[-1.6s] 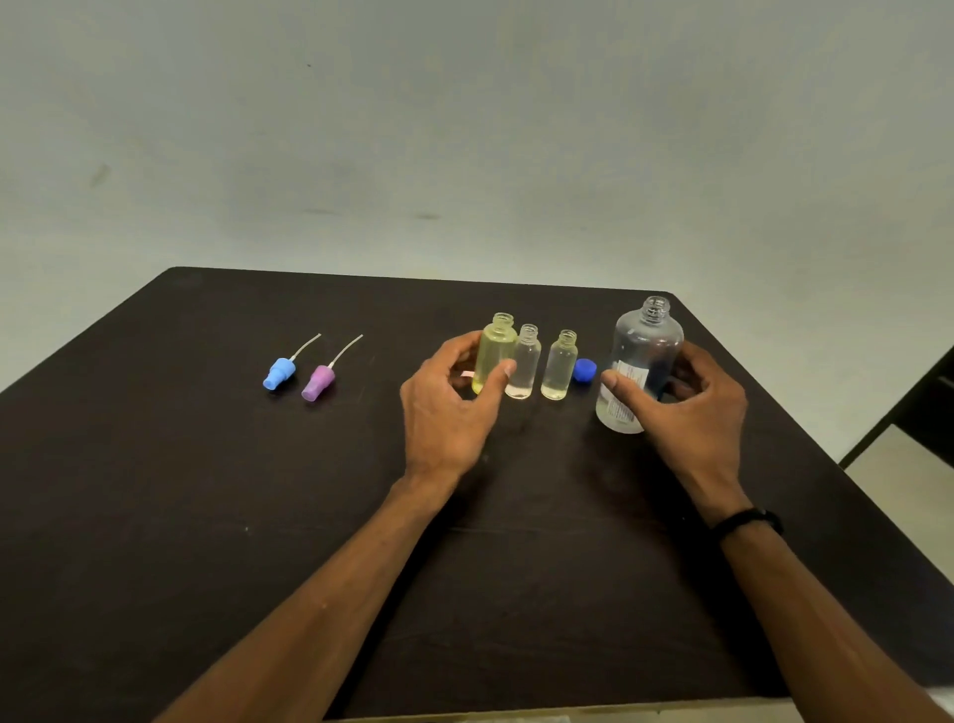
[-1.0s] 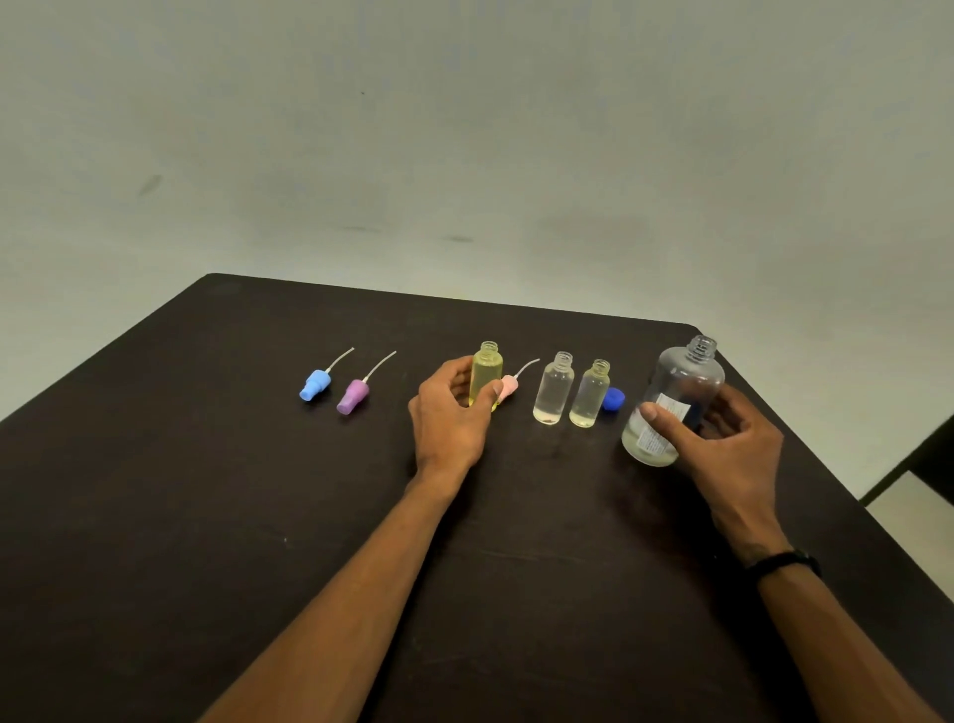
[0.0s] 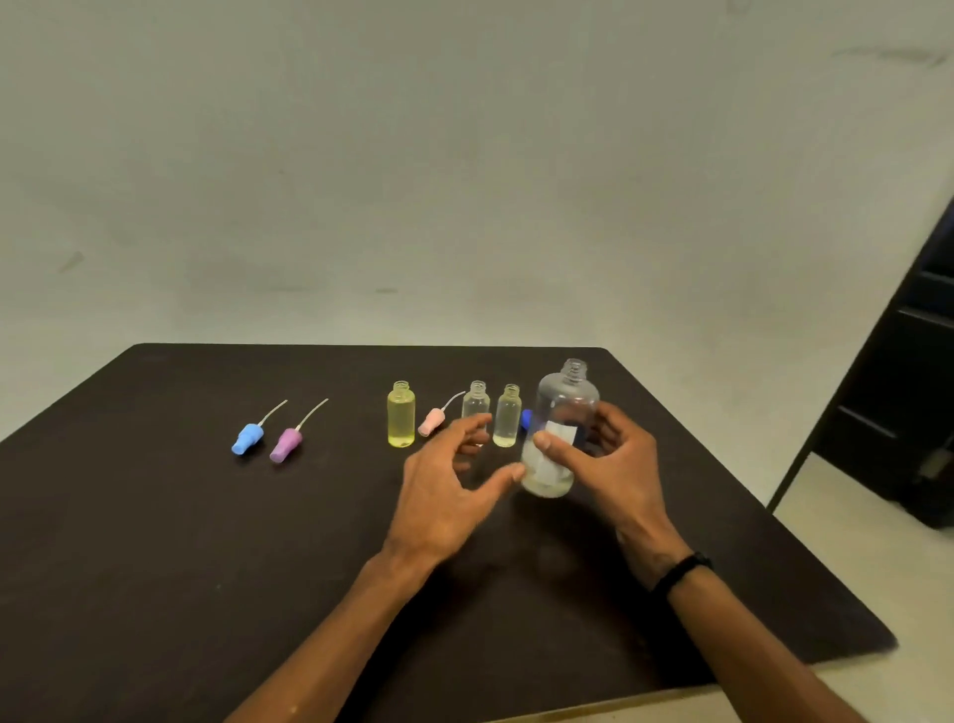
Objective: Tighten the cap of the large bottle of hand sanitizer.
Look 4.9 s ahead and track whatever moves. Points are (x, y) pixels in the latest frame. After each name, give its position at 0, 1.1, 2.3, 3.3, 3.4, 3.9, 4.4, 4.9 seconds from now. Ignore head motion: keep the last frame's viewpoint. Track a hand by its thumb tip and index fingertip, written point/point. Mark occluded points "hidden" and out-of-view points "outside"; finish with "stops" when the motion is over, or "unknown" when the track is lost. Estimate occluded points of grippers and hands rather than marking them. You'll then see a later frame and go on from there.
large clear hand sanitizer bottle: (560, 431) (507, 448) (555, 435) (561, 440) (560, 440) (554, 437) (557, 439) (551, 432)
dark blue bottle cap: (526, 419) (548, 417) (579, 363) (579, 364) (578, 364) (571, 362) stops
left hand: (525, 470)/(493, 413) (543, 470)/(504, 415) (582, 442)/(543, 397) (580, 447)/(551, 399) (578, 446)/(550, 399) (576, 441)/(548, 400) (578, 447)/(547, 400) (577, 440)/(540, 388)
right hand: (536, 442)/(564, 402) (538, 426)/(540, 411) (593, 369)/(581, 348) (585, 364)/(575, 352) (584, 362)/(574, 352) (600, 341)/(581, 330) (579, 357)/(575, 349) (581, 355)/(570, 325)

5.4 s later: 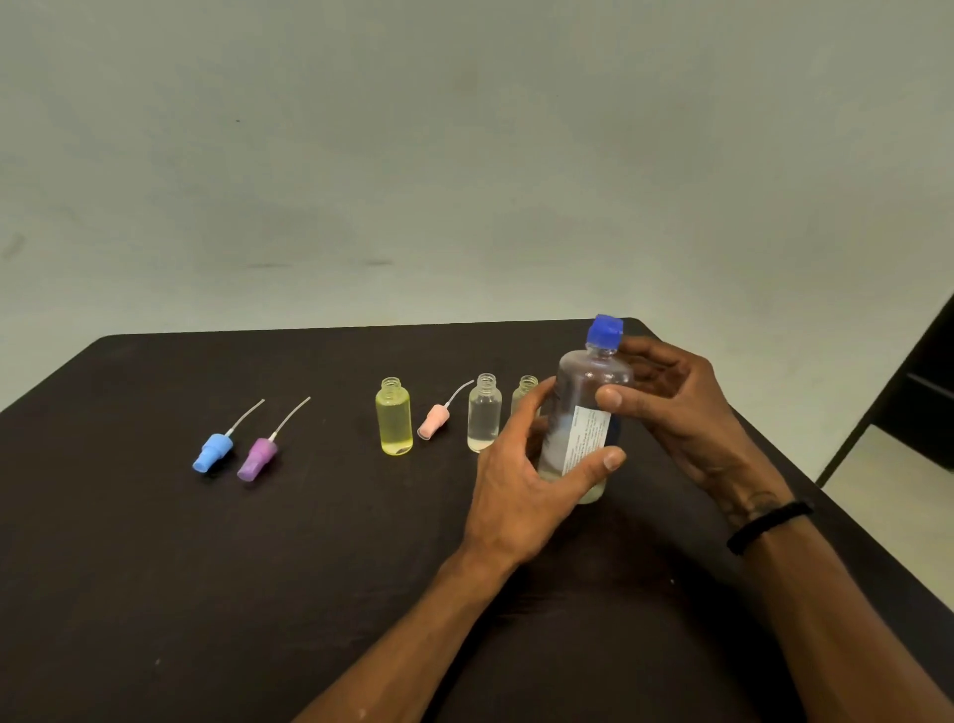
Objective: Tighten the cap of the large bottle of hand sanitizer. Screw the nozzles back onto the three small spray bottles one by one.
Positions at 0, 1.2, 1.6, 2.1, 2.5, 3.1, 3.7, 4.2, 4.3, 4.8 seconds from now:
large clear hand sanitizer bottle: (586, 420) (625, 385) stops
dark blue bottle cap: (605, 332) (644, 319) stops
small yellow spray bottle: (394, 417) (394, 417) (394, 417) (394, 417) (394, 417) (394, 417) (392, 415) (376, 403) (378, 405) (419, 415)
purple spray nozzle: (258, 459) (258, 459) (262, 457) (266, 454) (322, 426) (391, 383) (453, 359) (452, 347) (450, 352) (429, 360)
left hand: (620, 454)/(560, 374) (385, 443)/(372, 472) (292, 451)/(273, 417) (288, 442)/(278, 439) (328, 416)/(311, 400) (382, 427)/(346, 369) (419, 421)/(396, 400) (405, 409)/(374, 382) (407, 410)/(375, 380) (445, 426)/(419, 391)
right hand: (589, 403)/(600, 342) (652, 403)/(671, 420) (381, 513)/(433, 537) (302, 465)/(334, 481) (341, 429)/(349, 423) (402, 393)/(390, 370) (460, 369)/(466, 347) (451, 352)/(484, 327) (445, 356)/(477, 327) (424, 369)/(476, 331)

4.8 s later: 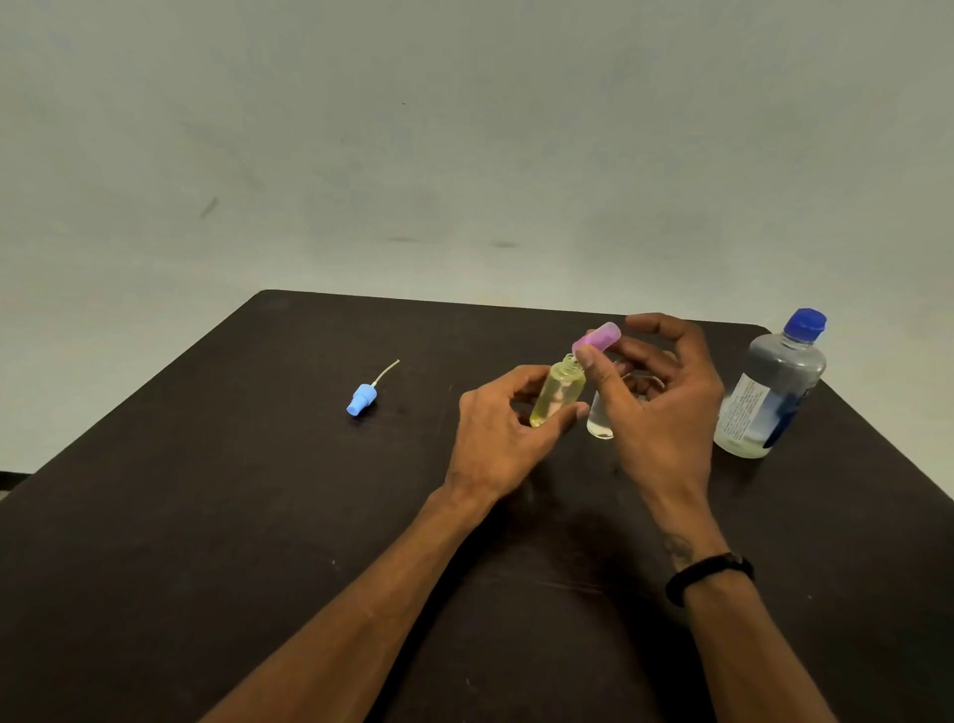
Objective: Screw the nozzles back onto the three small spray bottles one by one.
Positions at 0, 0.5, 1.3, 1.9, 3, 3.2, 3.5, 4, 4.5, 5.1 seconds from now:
small yellow spray bottle: (559, 392) (582, 404) (586, 411) (583, 418) (579, 414) (577, 413) (579, 416) (578, 420) (577, 428) (573, 421)
left hand: (585, 406)/(559, 370) (597, 408)/(588, 384) (591, 406)/(602, 392) (583, 413)/(604, 403) (579, 407)/(601, 401) (579, 405)/(599, 401) (581, 410)/(597, 404) (581, 405)/(609, 412) (582, 413)/(607, 421) (578, 421)/(587, 409)
right hand: (583, 348)/(634, 318) (605, 345)/(624, 325) (642, 334)/(607, 333) (607, 370)/(598, 342) (615, 360)/(590, 334) (612, 361)/(584, 336) (606, 365)/(591, 343) (624, 349)/(590, 340) (606, 362)/(580, 346) (600, 367)/(593, 347)

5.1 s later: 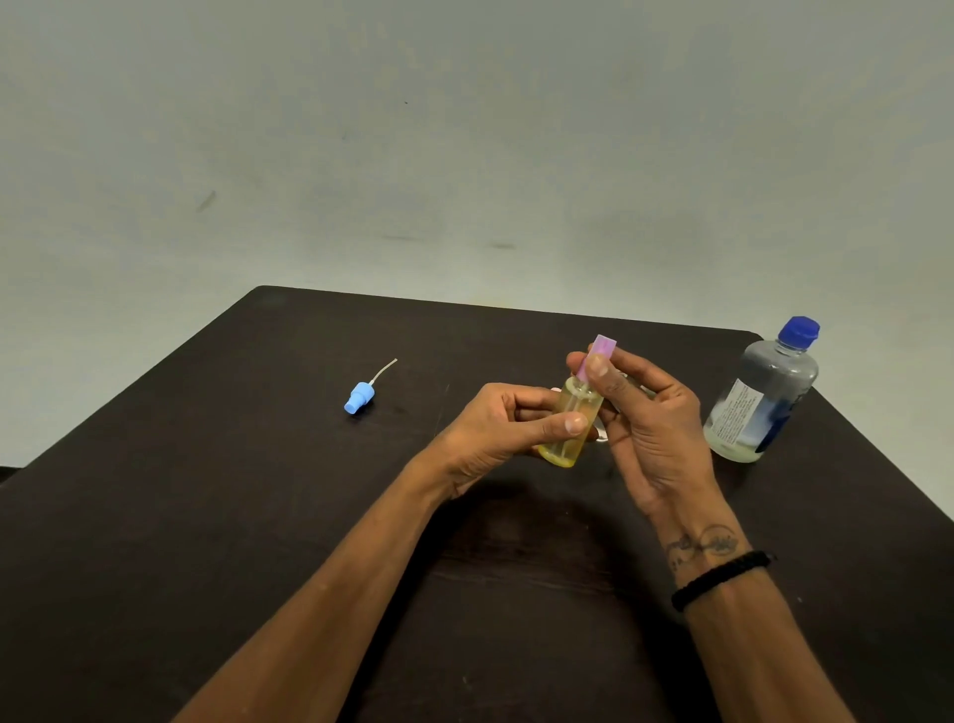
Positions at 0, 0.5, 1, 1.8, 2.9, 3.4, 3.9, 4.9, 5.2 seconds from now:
small yellow spray bottle: (571, 422) (556, 411) (459, 370) (451, 372) stops
small clear spray bottle: (612, 404) (612, 404) (612, 404) (612, 404) (612, 404) (612, 404) (612, 404) (572, 373) (555, 366)
purple spray nozzle: (596, 358) (580, 351) (464, 325) (450, 330) stops
light blue spray nozzle: (359, 397) (359, 397) (359, 397) hidden (412, 316) (548, 370) (671, 344) (678, 338) (670, 340)
left hand: (576, 422)/(584, 411) (561, 411)/(567, 398) (482, 365)/(460, 358) (423, 382)/(390, 345) (428, 318)/(403, 305) (551, 378)/(541, 355) (625, 409)/(587, 354) (582, 384)/(562, 347) (565, 379)/(542, 340)
right hand: (598, 369)/(592, 349) (575, 365)/(578, 345) (501, 409)/(510, 388) (502, 412)/(505, 402) (505, 407)/(503, 403) (560, 371)/(536, 367) (667, 353)/(651, 336) (665, 344)/(680, 334) (655, 344)/(680, 330)

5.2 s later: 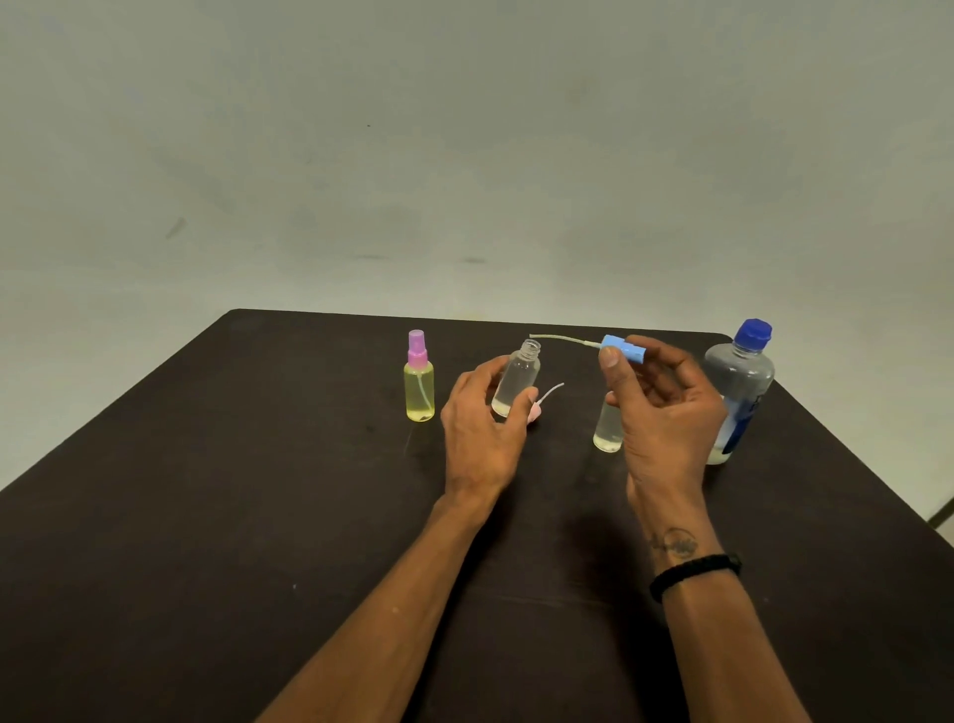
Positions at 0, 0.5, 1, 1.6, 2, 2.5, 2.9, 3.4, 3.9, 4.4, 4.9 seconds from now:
small clear spray bottle: (516, 379) (516, 381) (522, 383) (559, 419) (561, 424) (563, 429) (558, 428) stops
light blue spray nozzle: (623, 349) (611, 353) (611, 352) (592, 354) (581, 361) (579, 366) (574, 366) (578, 369) (564, 365) stops
left hand: (531, 390)/(507, 353) (533, 390)/(505, 355) (539, 393)/(513, 359) (571, 431)/(559, 397) (564, 428)/(556, 402) (566, 429)/(559, 403) (563, 428)/(563, 407) (562, 433)/(566, 411) (557, 421)/(564, 408) (554, 420)/(566, 409) (557, 423)/(571, 413)
right hand: (612, 353)/(636, 338) (600, 355)/(625, 336) (594, 356)/(632, 333) (587, 361)/(606, 350) (581, 368)/(593, 357) (567, 372)/(582, 357) (598, 363)/(577, 351) (571, 374)/(578, 358) (572, 382)/(569, 357) (589, 368)/(563, 358) (588, 366)/(565, 355)

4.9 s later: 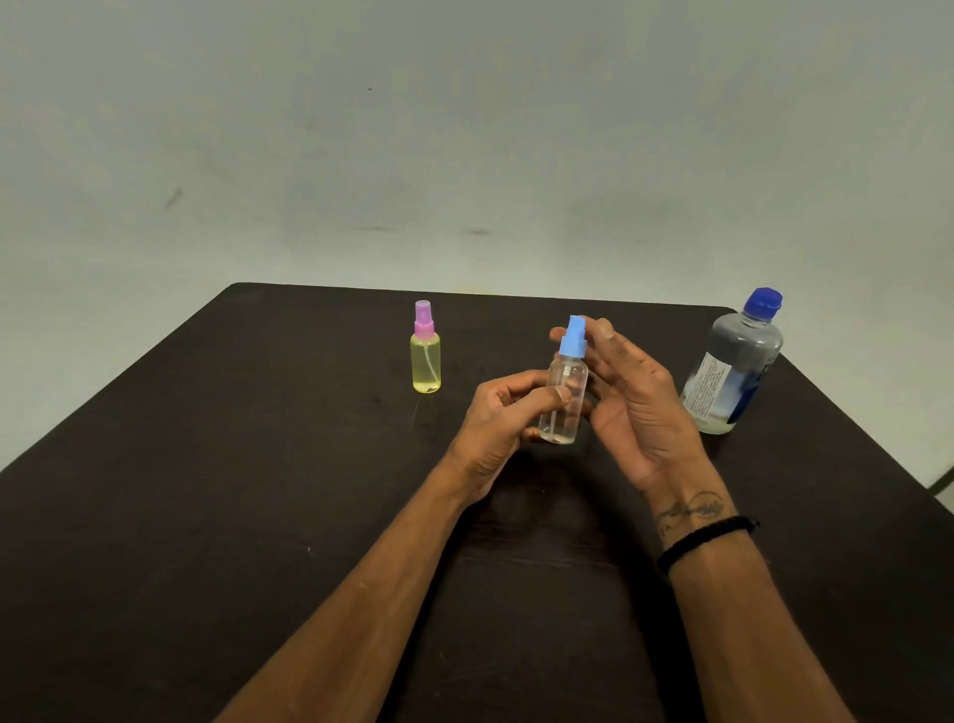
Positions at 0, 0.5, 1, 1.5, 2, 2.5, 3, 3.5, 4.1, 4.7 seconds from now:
small clear spray bottle: (563, 400) (564, 402) (563, 400) (562, 400) (562, 401) (565, 402) (559, 396) (519, 379) (419, 362) (377, 359)
light blue spray nozzle: (574, 337) (577, 339) (574, 338) (574, 338) (573, 338) (580, 341) (570, 337) (529, 322) (418, 310) (371, 318)
left hand: (566, 392)/(579, 382) (566, 393)/(577, 387) (565, 389)/(577, 387) (564, 389)/(579, 388) (561, 387)/(578, 387) (568, 390)/(579, 382) (564, 388)/(567, 374) (529, 360)/(534, 369) (435, 355)/(404, 333) (394, 349)/(368, 332)
right hand: (598, 334)/(574, 325) (579, 351)/(575, 332) (592, 342)/(565, 332) (601, 332)/(567, 327) (590, 344)/(576, 325) (588, 348)/(568, 335) (576, 344)/(568, 329) (555, 348)/(527, 337) (513, 380)/(515, 364) (529, 387)/(539, 361)

